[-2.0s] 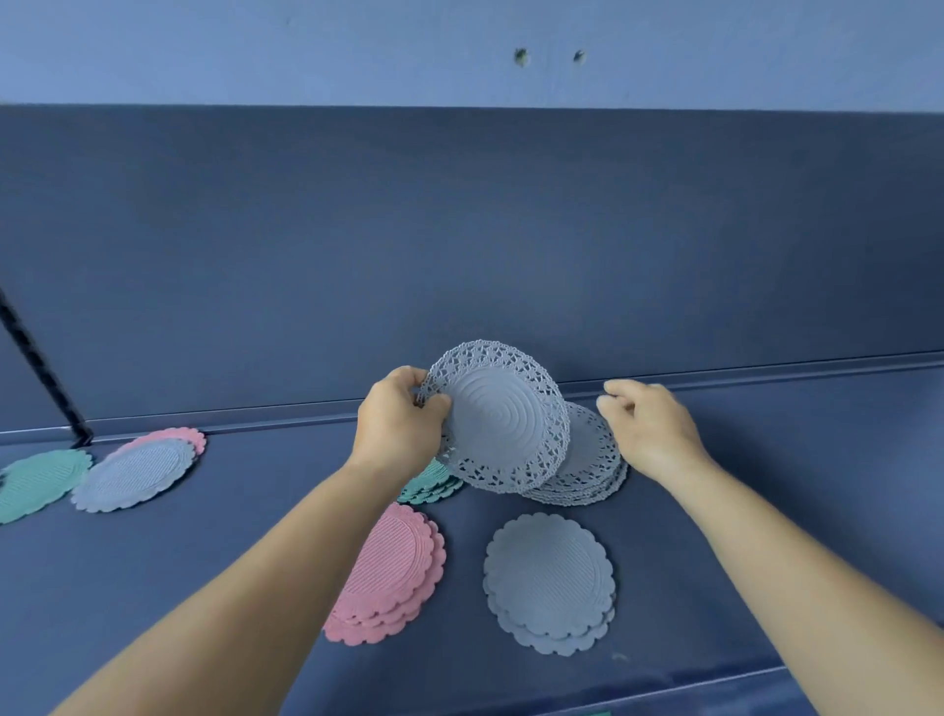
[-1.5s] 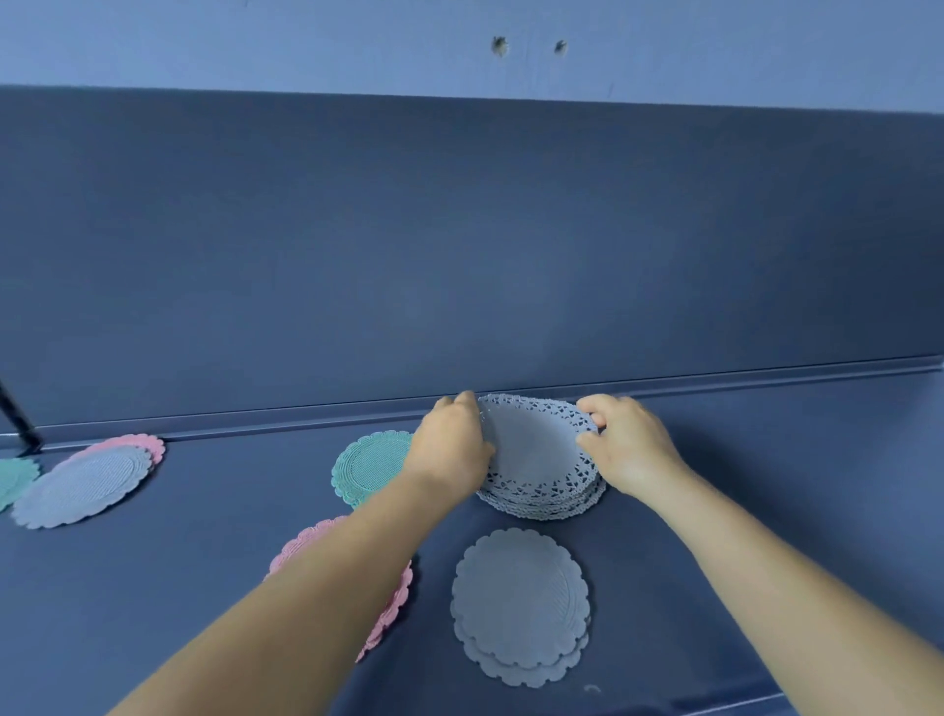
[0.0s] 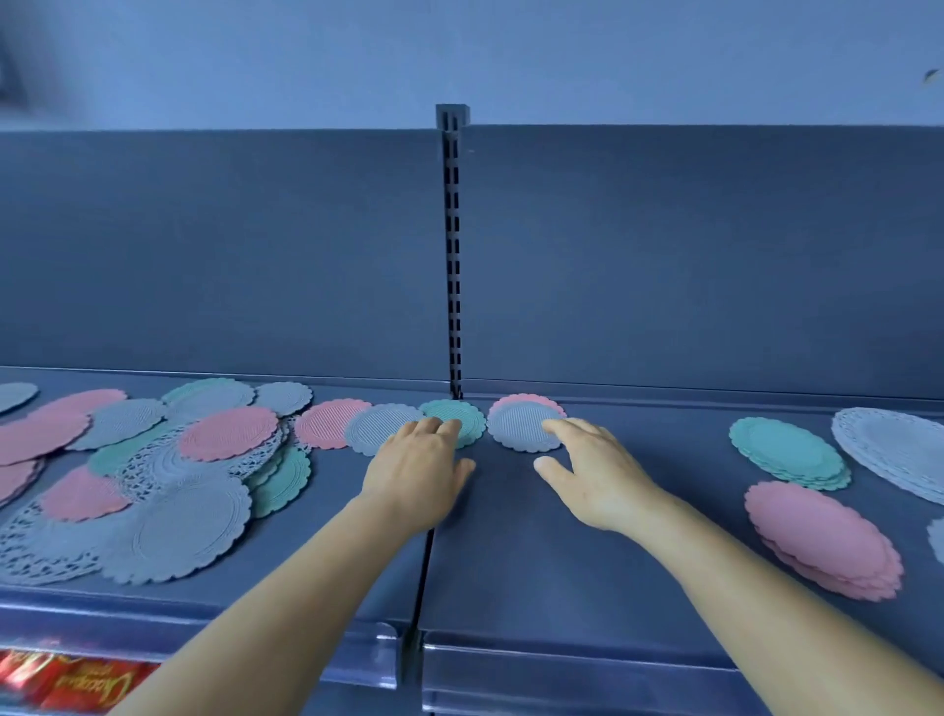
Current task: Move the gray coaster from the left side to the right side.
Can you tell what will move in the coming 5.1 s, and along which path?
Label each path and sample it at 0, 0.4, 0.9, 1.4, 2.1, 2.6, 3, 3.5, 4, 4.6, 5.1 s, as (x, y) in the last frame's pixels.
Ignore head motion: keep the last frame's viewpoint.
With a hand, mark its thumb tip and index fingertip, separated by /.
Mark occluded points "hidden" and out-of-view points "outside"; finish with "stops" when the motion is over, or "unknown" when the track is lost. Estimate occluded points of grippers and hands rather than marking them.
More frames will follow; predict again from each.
gray ribbed coaster: (524, 427) (519, 424) (508, 436) (520, 452) (771, 471) outside outside hidden hidden hidden hidden
gray ribbed coaster: (382, 428) (380, 422) (405, 433) (431, 476) (685, 489) outside outside outside outside stops
pink ribbed coaster: (527, 402) (527, 402) (527, 402) (527, 402) (527, 402) (527, 402) (527, 402) (527, 402) (527, 402) (527, 402) (522, 421)
left hand: (472, 451)/(458, 419) (444, 436)/(424, 422) (430, 444)/(407, 420) (421, 457)/(403, 421) (647, 437)/(647, 443) (906, 469)/(915, 476) outside outside/(916, 490) (681, 465)/(653, 434) (478, 440)/(467, 407) (464, 429)/(442, 404)
right hand: (542, 454)/(548, 439) (513, 435)/(513, 405) (506, 441)/(516, 400) (544, 447)/(548, 413) (835, 457)/(811, 451) outside outside outside (750, 470)/(731, 421) (533, 438)/(536, 407) (518, 424)/(545, 392)

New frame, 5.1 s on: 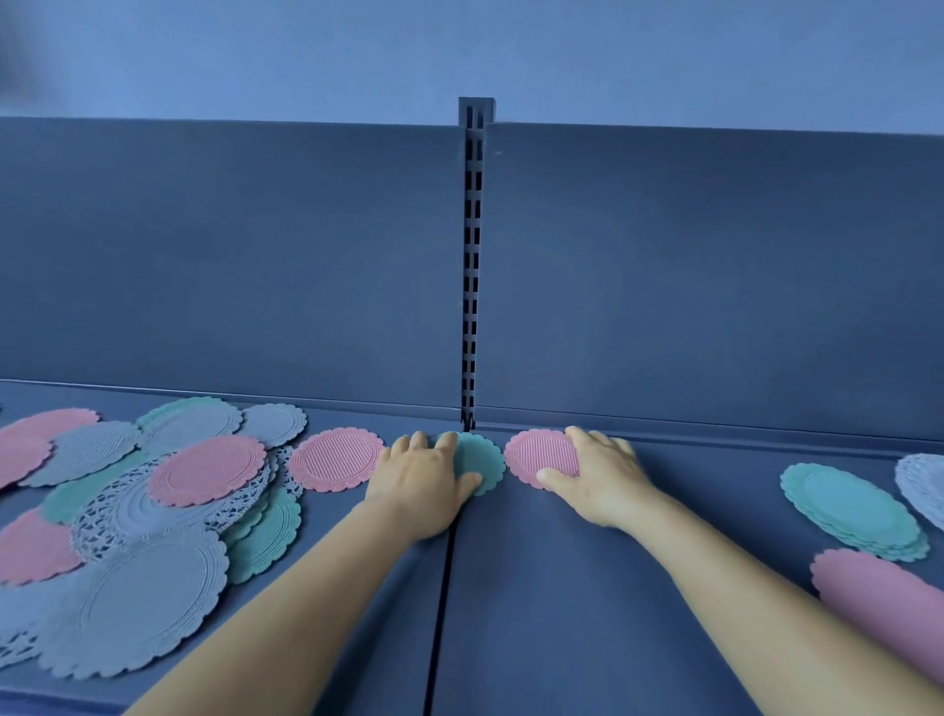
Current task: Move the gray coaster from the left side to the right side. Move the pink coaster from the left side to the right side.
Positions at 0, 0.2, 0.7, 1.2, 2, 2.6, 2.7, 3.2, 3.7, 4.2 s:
green scalloped coaster: (472, 461) (471, 464) (526, 458) (715, 483) (839, 482) (837, 491) stops
pink ribbed coaster: (541, 456) (544, 457) (611, 468) (875, 579) (904, 625) stops
pink scalloped coaster: (207, 469) (207, 469) (207, 469) (207, 469) (207, 469) (207, 469) (207, 469) (207, 469) (207, 469) (225, 464)
left hand: (478, 470)/(453, 436) (479, 473)/(452, 421) (502, 449)/(503, 443) (698, 470)/(687, 475) (837, 481)/(799, 428) (786, 485)/(742, 446) (748, 485)/(703, 446) (419, 536)/(395, 477) (196, 527)/(185, 473) (221, 475)/(204, 460)
right hand: (539, 464)/(568, 425) (539, 473)/(566, 423) (653, 456)/(632, 428) outside/(902, 523) (924, 491)/(897, 443) (838, 486)/(817, 430) (796, 489)/(780, 430) (470, 533)/(479, 463) (268, 524)/(288, 463) (303, 469)/(334, 414)

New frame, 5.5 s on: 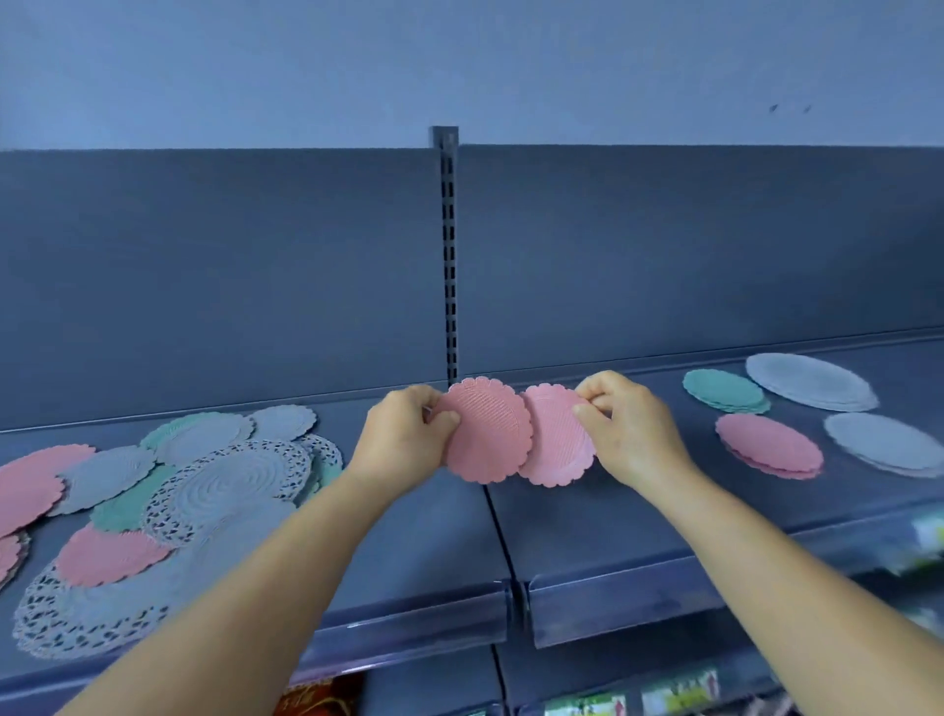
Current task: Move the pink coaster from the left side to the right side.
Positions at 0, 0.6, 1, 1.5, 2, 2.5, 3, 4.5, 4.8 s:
pink ribbed coaster: (555, 434) (772, 421) (800, 445) hidden hidden hidden hidden hidden hidden
pink scalloped coaster: (485, 430) (715, 413) (759, 423) (763, 439) stops
large gray lace coaster: (229, 489) (229, 489) (229, 489) (229, 489) (229, 489) (229, 489) (230, 480) (518, 421) (651, 398)
gray scalloped coaster: (229, 546) (229, 546) (229, 546) (229, 546) (229, 546) (229, 546) (227, 560) (589, 471) (759, 433)
left hand: (446, 412)/(453, 419) (684, 392)/(686, 399) (728, 403)/(726, 410) (730, 419)/(713, 412) (578, 423)/(556, 406) (307, 490)/(297, 456) (207, 510)/(185, 493) (468, 408)/(464, 418) (619, 384)/(610, 393)
right hand: (582, 399)/(573, 400) (802, 395)/(787, 384) (828, 414)/(801, 413) (787, 430)/(770, 422) (627, 418)/(608, 391) (367, 471)/(365, 435) (253, 522)/(276, 460) (615, 428)/(610, 431) (766, 401)/(759, 402)

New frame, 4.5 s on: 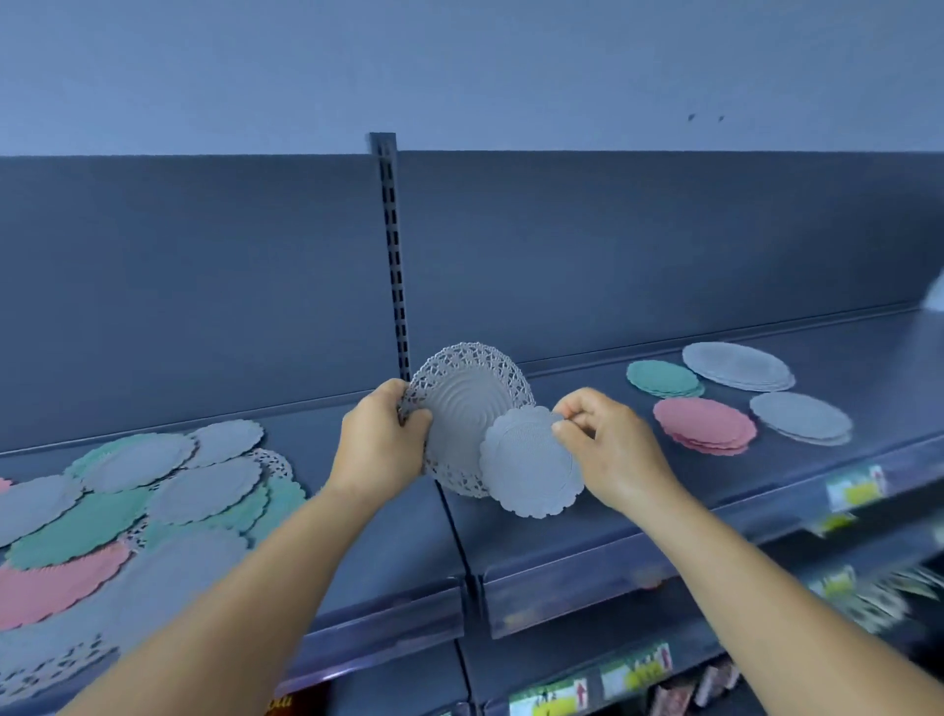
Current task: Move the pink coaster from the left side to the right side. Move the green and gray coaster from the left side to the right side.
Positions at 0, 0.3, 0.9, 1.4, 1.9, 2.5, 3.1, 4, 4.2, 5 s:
large gray lace coaster: (468, 419) (594, 389) (693, 365) (735, 360) (723, 372) (727, 365) stops
gray scalloped coaster: (533, 461) (679, 417) (798, 410) stops
green scalloped coaster: (80, 528) (80, 528) (80, 528) (80, 528) (80, 528) (80, 528) (80, 528) (112, 507) (105, 505) (102, 543)
gray scalloped coaster: (205, 490) (205, 490) (205, 490) (205, 490) (205, 490) (205, 490) (205, 490) (217, 496) (216, 499) (249, 488)
left hand: (416, 410)/(413, 420) (562, 378)/(555, 386) (674, 350)/(670, 356) (717, 340)/(700, 326) (713, 366)/(696, 363) (653, 358)/(628, 336) (351, 478)/(329, 442) (114, 507)/(104, 503) (116, 508)/(109, 507) (113, 550)/(106, 519)
right hand: (558, 419)/(554, 422) (695, 385)/(688, 386) (820, 389)/(814, 390) (798, 353)/(791, 331) (776, 361)/(767, 357) (682, 360)/(670, 337) (405, 459)/(400, 420) (174, 494)/(188, 458) (173, 498)/(184, 469) (243, 484)/(249, 445)

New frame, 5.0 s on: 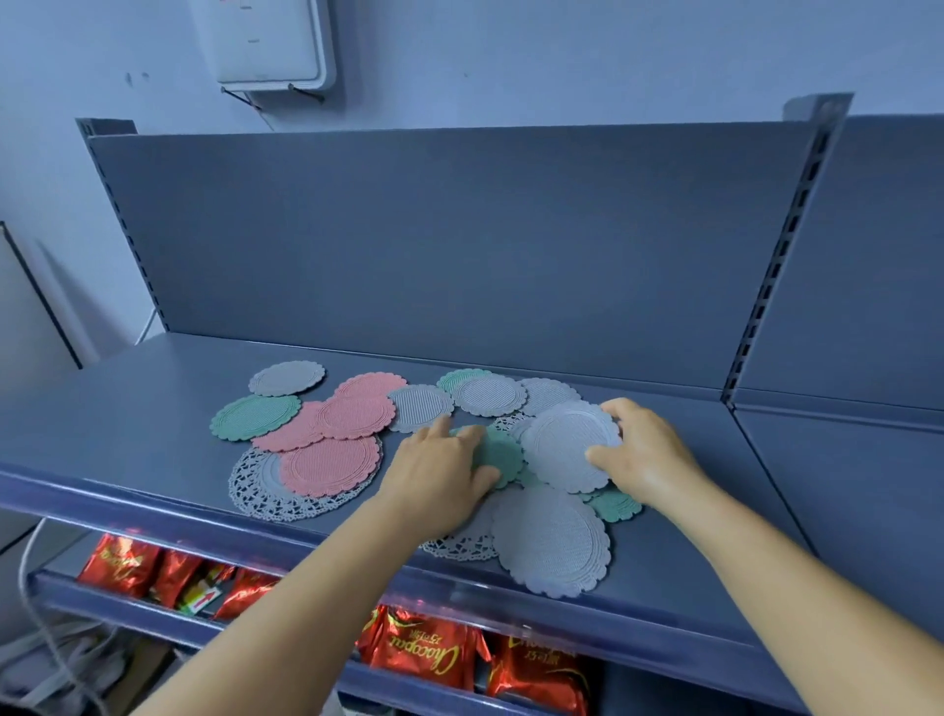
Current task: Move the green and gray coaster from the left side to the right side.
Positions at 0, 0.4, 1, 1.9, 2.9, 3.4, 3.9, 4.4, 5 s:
green scalloped coaster: (491, 456) (503, 459) (831, 443) outside outside outside outside stops
gray scalloped coaster: (569, 446) (597, 442) outside outside outside stops
green scalloped coaster: (615, 503) (615, 503) (615, 503) (615, 503) (615, 503) (615, 503) (615, 503) (615, 503) (608, 482)
left hand: (497, 465)/(483, 435) (475, 445)/(475, 379) (772, 402)/(788, 402) outside outside outside outside (761, 548)/(710, 478) (569, 481)/(537, 435)
right hand: (594, 447)/(596, 410) (631, 452)/(624, 421) outside outside outside outside outside (801, 554)/(767, 478) (606, 482)/(602, 432)

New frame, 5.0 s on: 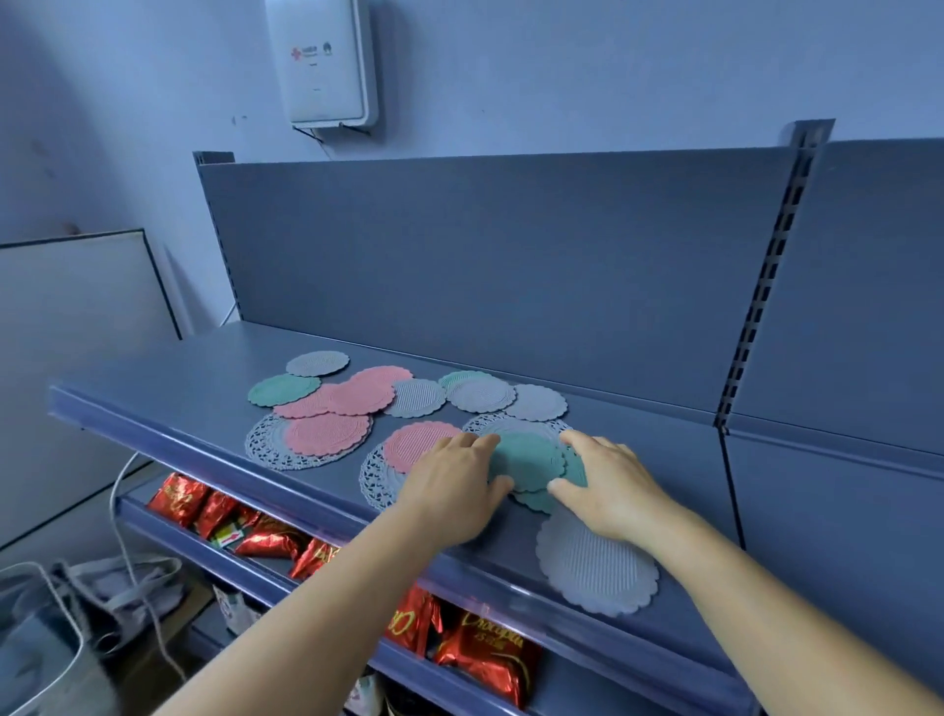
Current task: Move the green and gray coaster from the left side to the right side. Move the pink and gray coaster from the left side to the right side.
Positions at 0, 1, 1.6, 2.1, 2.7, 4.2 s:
green scalloped coaster: (524, 461) (568, 431) outside outside outside hidden
green scalloped coaster: (558, 480) (621, 454) outside outside outside outside
left hand: (512, 471)/(497, 428) (538, 397)/(544, 390) outside outside outside outside/(935, 485)
right hand: (546, 476)/(560, 434) (659, 445)/(646, 447) outside outside outside outside

